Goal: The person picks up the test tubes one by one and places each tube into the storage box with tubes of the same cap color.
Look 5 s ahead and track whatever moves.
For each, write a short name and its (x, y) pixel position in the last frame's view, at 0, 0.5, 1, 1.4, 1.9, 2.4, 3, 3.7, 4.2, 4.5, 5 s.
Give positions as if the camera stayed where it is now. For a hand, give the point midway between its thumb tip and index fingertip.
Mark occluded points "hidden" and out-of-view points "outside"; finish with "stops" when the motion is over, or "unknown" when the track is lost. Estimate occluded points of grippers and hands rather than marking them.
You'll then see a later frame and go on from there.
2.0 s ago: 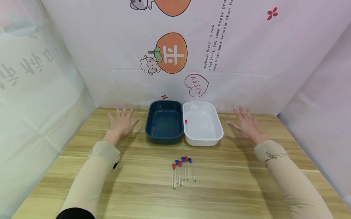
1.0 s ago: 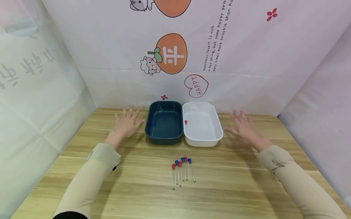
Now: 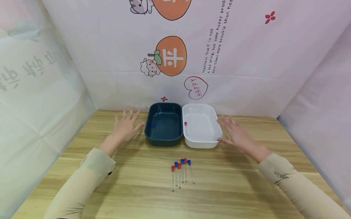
right hand: (221, 129) (216, 135) (210, 140) (205, 145) (201, 149) (198, 157) (194, 161) (191, 165) (191, 169) stops

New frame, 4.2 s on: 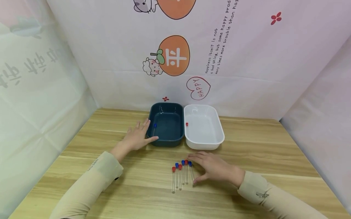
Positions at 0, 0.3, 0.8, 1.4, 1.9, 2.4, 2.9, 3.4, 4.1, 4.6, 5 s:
blue-capped test tube: (192, 173) (192, 173) (192, 173) (192, 173) (192, 173) (194, 172) (192, 171) (191, 169) (192, 155) (191, 147) (189, 143)
right hand: (193, 170) (193, 171) (193, 172) (193, 172) (193, 173) (194, 172) (193, 170) (192, 167) (193, 154) (192, 145) (190, 142)

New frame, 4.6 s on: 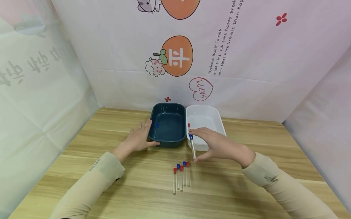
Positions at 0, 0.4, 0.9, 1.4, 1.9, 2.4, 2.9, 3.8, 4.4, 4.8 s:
blue-capped test tube: (193, 148) (191, 144) (186, 142) (182, 140) (178, 135) (175, 132) (173, 131) (169, 128) (164, 129) (163, 130)
right hand: (195, 146) (193, 143) (188, 141) (184, 139) (181, 134) (178, 131) (176, 130) (172, 126) (167, 128) (166, 128)

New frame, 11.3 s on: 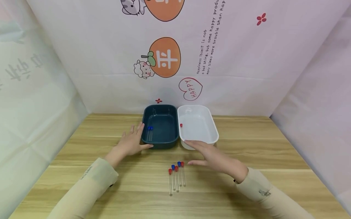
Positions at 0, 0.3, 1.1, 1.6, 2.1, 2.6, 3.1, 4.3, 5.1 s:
red-capped test tube: (184, 174) (184, 174) (184, 174) (184, 174) (183, 173) (183, 174) (184, 172) (187, 165) (188, 153)
right hand: (190, 153) (191, 156) (188, 166) (187, 170) (185, 172) (185, 172) (186, 168) (189, 163) (191, 152)

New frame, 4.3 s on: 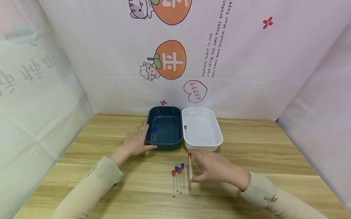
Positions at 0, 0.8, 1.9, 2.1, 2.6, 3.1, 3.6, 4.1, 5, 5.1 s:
red-capped test tube: (190, 167) (192, 154) (196, 141) (196, 139) (195, 135) (197, 132) (196, 131) (195, 131) (191, 132) (190, 132)
right hand: (193, 165) (194, 153) (199, 141) (199, 139) (198, 135) (200, 131) (199, 130) (197, 131) (193, 132) (193, 132)

